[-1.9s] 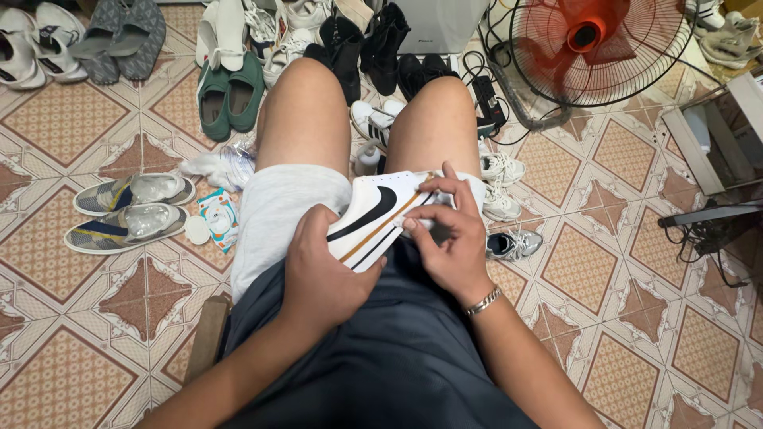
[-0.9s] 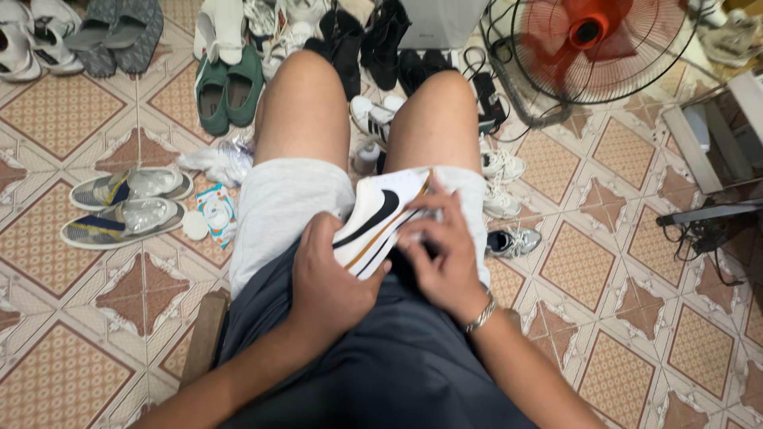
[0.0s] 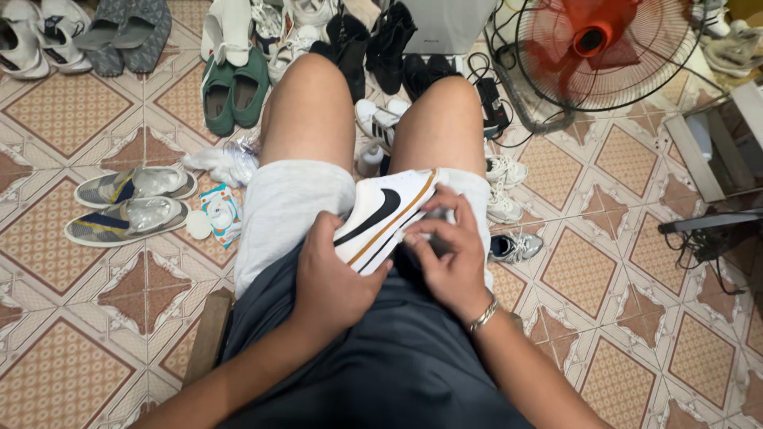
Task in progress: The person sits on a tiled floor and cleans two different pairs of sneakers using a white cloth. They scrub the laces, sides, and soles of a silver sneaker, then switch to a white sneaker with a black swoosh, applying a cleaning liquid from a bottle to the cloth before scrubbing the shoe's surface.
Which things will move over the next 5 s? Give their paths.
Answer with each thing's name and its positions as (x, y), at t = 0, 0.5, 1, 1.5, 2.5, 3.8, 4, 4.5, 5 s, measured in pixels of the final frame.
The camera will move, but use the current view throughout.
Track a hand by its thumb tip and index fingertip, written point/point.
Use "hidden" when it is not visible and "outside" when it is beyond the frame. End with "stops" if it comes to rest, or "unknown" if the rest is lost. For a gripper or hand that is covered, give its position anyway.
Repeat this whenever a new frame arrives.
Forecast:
white sneaker with black swoosh: (380, 219) (386, 215) (397, 214) (392, 231) (418, 232) (416, 215) (417, 219) (421, 223) (427, 206)
small white cleaning cloth: (417, 237) (403, 252) (424, 248) (439, 250) (433, 275) (474, 231) (480, 227) (462, 254) (492, 199)
left hand: (389, 259)/(346, 229) (385, 257)/(346, 221) (405, 254)/(363, 206) (424, 254)/(380, 208) (443, 262)/(427, 180) (432, 237)/(415, 165) (436, 241)/(419, 167) (436, 245)/(431, 171) (393, 240)/(384, 174)
right hand: (403, 245)/(404, 241) (403, 249)/(405, 244) (420, 252)/(423, 247) (429, 255)/(429, 250) (456, 265)/(451, 260) (457, 232)/(453, 235) (463, 226)/(461, 228) (462, 235)/(458, 237) (488, 192)/(484, 192)

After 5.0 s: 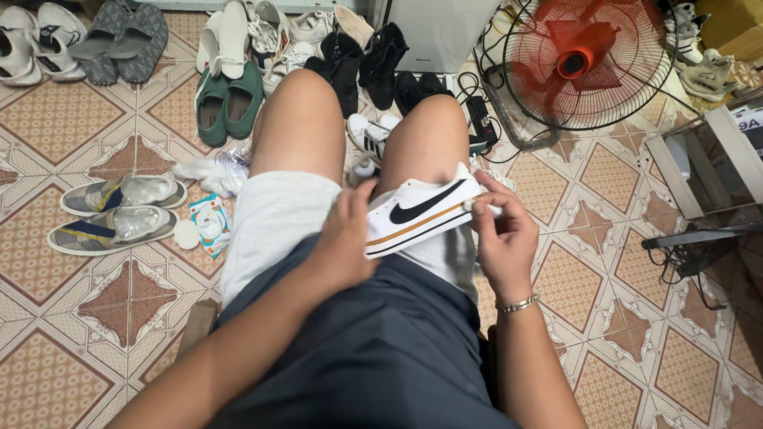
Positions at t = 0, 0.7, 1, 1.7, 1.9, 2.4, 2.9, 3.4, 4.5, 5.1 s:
small white cleaning cloth: (479, 207) (441, 240) (448, 235) (434, 248) (436, 240) (424, 251) (430, 249) (431, 246) (414, 252) (401, 247)
left hand: (385, 247)/(376, 183) (396, 252)/(379, 217) (402, 254)/(384, 222) (404, 251)/(383, 224) (403, 253)/(382, 225) (401, 254)/(380, 226) (401, 255)/(378, 226) (401, 257)/(379, 228) (401, 258)/(380, 233) (398, 261)/(376, 238)
right hand: (475, 201)/(472, 200) (429, 231)/(427, 230) (438, 230)/(435, 228) (429, 237)/(425, 234) (431, 232)/(427, 228) (423, 235)/(421, 234) (418, 240)/(416, 237) (425, 233)/(422, 232) (413, 242)/(414, 242) (411, 240)/(410, 236)

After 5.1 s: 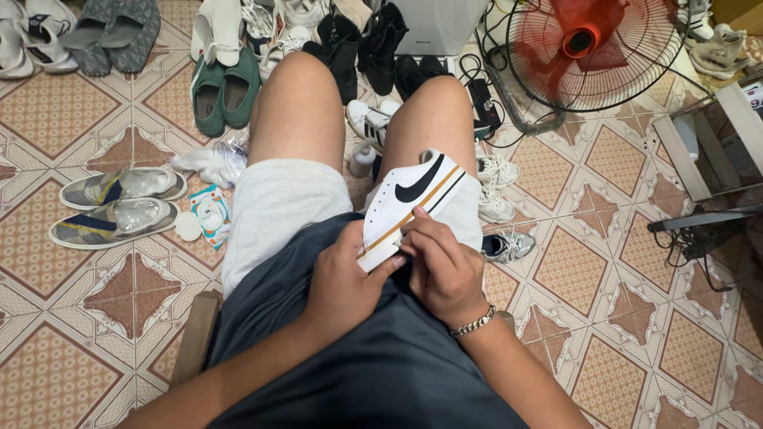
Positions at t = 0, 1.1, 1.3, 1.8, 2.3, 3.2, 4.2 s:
small white cleaning cloth: (404, 243) (468, 195) (453, 200) (467, 179) (467, 193) (470, 186) (463, 194)
right hand: (415, 235)/(414, 232) (461, 192)/(459, 192) (452, 192)/(452, 191) (455, 178)/(456, 176) (459, 184)/(461, 182) (459, 181)/(460, 180) (455, 190)/(454, 189)

